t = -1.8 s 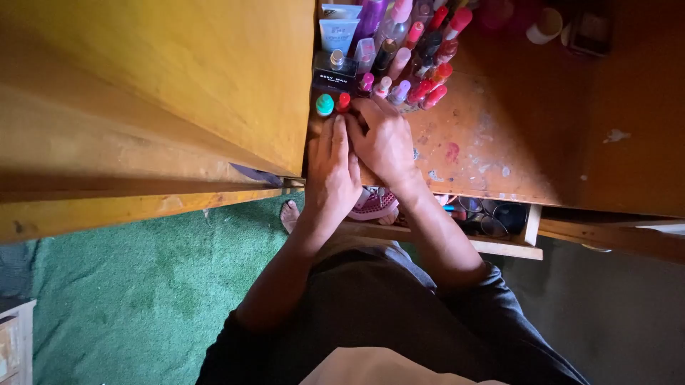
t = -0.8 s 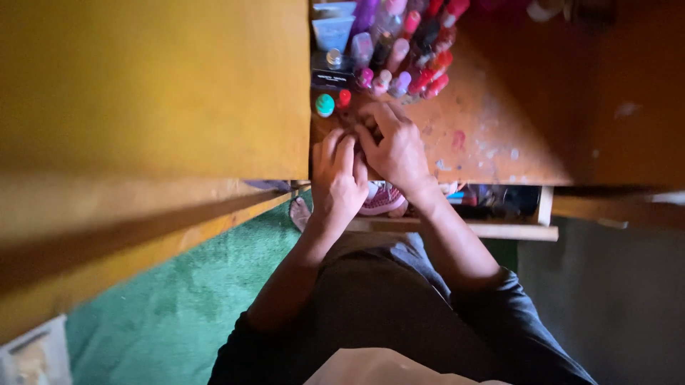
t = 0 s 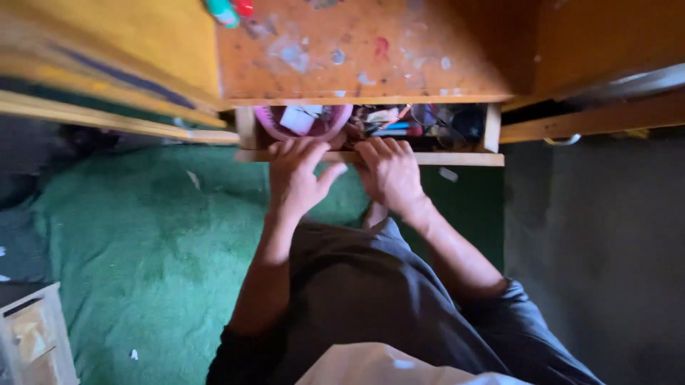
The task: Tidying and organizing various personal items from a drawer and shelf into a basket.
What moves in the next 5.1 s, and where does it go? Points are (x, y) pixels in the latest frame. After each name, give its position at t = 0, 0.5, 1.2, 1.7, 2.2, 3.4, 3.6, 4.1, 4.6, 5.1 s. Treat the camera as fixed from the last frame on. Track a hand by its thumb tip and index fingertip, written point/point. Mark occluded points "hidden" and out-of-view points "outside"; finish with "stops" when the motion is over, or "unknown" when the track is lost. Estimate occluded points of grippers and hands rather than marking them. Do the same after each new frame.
wooden drawer: (369, 128) (374, 148) (372, 157) (371, 157) stops
pink plastic basket: (303, 115) (303, 115) (303, 115) (303, 115) (303, 115) (303, 115) (308, 166) (325, 190) (416, 152) (415, 54)
left hand: (343, 166)/(329, 149) (345, 203)/(342, 196) (348, 236)/(348, 229) (345, 235)/(351, 229) (343, 234)/(351, 226) (316, 234)/(312, 228) (301, 224)/(297, 218) (292, 222)/(283, 210) (328, 204)/(327, 181) (324, 214)/(327, 204)
right hand: (358, 165)/(358, 151) (377, 198)/(368, 186) (382, 225)/(377, 220) (382, 229)/(380, 224) (372, 227)/(370, 223) (350, 206)/(353, 200) (341, 194)/(356, 199) (368, 216)/(370, 223) (451, 216)/(448, 224) (425, 77)/(420, 90)

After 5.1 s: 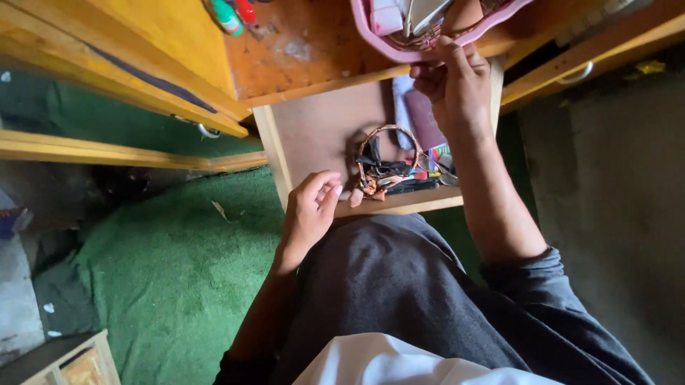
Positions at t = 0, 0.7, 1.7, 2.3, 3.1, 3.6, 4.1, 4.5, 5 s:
orange patterned headband: (386, 158) (386, 158) (366, 139) (363, 114) (407, 149) (332, 145) (353, 146) (381, 147) (377, 156)
black bow hair accessory: (379, 164) (379, 164) (379, 164) hidden hidden (360, 188) (372, 169) (384, 162) (382, 164)
left hand: (336, 187)/(339, 178) (345, 171)/(348, 163) (346, 144)/(350, 159) (344, 138)/(347, 144) (386, 156)/(382, 161) (319, 154)/(319, 152) (342, 148)/(343, 149) (379, 156)/(361, 157) (387, 43)/(382, 53)
right hand: (443, 41)/(438, 54) (409, 79)/(408, 72) (386, 172)/(390, 141) (382, 183)/(355, 150) (382, 171)/(385, 158) (376, 194)/(374, 169) (385, 162)/(381, 153) (395, 159)/(410, 135) (396, 160)/(416, 137)

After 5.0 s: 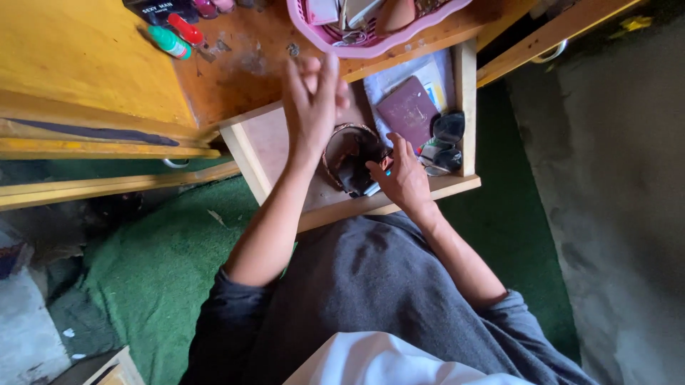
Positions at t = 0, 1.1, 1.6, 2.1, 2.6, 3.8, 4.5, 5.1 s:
large white charger: (362, 9) (362, 9) (362, 9) (419, 21) outside outside (486, 98) (329, 205)
white charging cable: hidden (421, 38) (421, 38) (418, 32) (414, 27) outside (536, 36) (324, 203)
left hand: (328, 60)/(329, 67) (376, 6)/(388, 13) (352, 20)/(362, 36) (419, 60)/outside outside outside (489, 48)/(499, 19) (320, 140)/(327, 148)
right hand: (370, 164)/(389, 137) (395, 155)/(397, 148) (415, 153)/(414, 148) (401, 148)/(399, 142) (409, 142)/(406, 136) (469, 6)/outside (427, 102)/(436, 55) (328, 168)/(318, 166)

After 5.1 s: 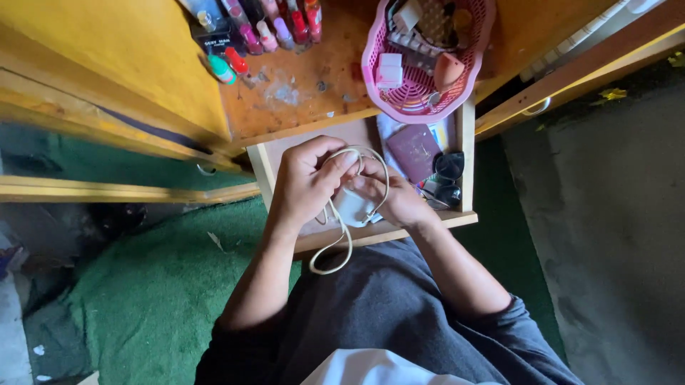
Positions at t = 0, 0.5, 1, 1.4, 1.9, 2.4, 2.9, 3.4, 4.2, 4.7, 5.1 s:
large white charger: (353, 205) (379, 200) (407, 194) (463, 208) (511, 220) (554, 223) (453, 198) (409, 203) (504, 203) (424, 204) (355, 205)
white charging cable: (345, 209) (346, 190) (362, 197) (331, 186) (371, 184) (365, 187) (353, 171) (364, 191) (360, 156) (321, 194) (317, 192)
left hand: (349, 152)/(354, 159) (329, 189)/(346, 150) (335, 182)/(345, 180) (301, 154)/(309, 160) (222, 177)/(232, 179) (208, 187)/(213, 187) (347, 175)/(341, 153) (340, 179)/(343, 176) (269, 150)/(274, 153) (410, 219)/(392, 176) (358, 216)/(361, 201)
right hand: (350, 180)/(342, 178) (358, 185)/(349, 192) (402, 151)/(392, 167) (363, 209)/(359, 210) (491, 193)/(478, 182) (558, 188)/(546, 186) (442, 171)/(440, 185) (390, 171)/(386, 182) (501, 160)/(494, 165) (400, 163)/(390, 174) (361, 199)/(362, 169)

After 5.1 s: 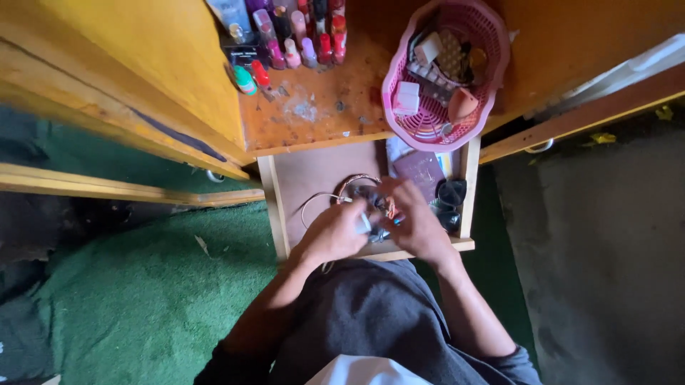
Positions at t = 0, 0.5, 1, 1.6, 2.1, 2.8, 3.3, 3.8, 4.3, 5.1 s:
large white charger: (362, 224) (351, 234) (322, 142) (324, 97) (319, 117) (293, 118) (286, 119) stops
white charging cable: (319, 205) (320, 209) (332, 243) stops
pinkish white adapter: (407, 97) (407, 97) (407, 97) (407, 97) (373, 102) (326, 109) (318, 108) stops
small white adapter: (428, 50) (428, 50) (428, 50) (428, 50) (428, 50) (428, 50) (424, 51) hidden hidden (340, 101)
left hand: (364, 234)/(368, 220) (348, 249)/(355, 238) (350, 159)/(323, 120) (344, 106)/(308, 75) (288, 130)/(327, 91) (283, 138)/(290, 85) (326, 137)/(305, 98) (319, 126)/(303, 95) (311, 125)/(305, 103) (412, 135)/(417, 123)
right hand: (371, 218)/(374, 190) (359, 244)/(366, 234) (374, 203)/(372, 198) (417, 111)/(414, 87) (417, 90)/(414, 82) (323, 115)/(322, 93) (447, 61)/(431, 41) (369, 85)/(369, 87) (328, 91)/(338, 80) (458, 100)/(467, 95)

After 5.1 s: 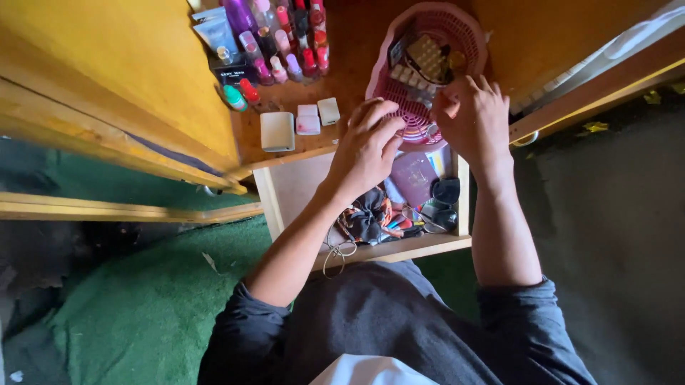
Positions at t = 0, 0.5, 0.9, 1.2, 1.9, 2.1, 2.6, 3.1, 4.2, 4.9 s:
pink plastic basket: (428, 75) (428, 75) (428, 78) (426, 87) (399, 88) stops
peach makeup sponge: (451, 108) (399, 116) (397, 118) (392, 121) (377, 130) (375, 129) (372, 130) (372, 129) (375, 132) hidden
thin dark cord: (441, 73) (441, 73) (441, 73) (441, 73) (441, 73) (441, 73) (441, 73) (393, 86) (431, 57) hidden
left hand: (399, 139)/(402, 127) (394, 132)/(397, 102) (394, 130)/(386, 104) (395, 141)/(388, 122) (379, 146)/(373, 129) (378, 146)/(374, 132) (374, 147)/(372, 134) (375, 146)/(372, 133) (369, 134)/(364, 119) (409, 111)/(412, 119)
right hand: (441, 102)/(449, 96) (429, 82)/(430, 79) (462, 110)/(474, 101) (468, 121)/(461, 109) (441, 107)/(449, 84) (427, 94)/(424, 79) (393, 102)/(390, 77) (404, 107)/(398, 93) (455, 45)/(446, 44) (439, 103)/(423, 91)

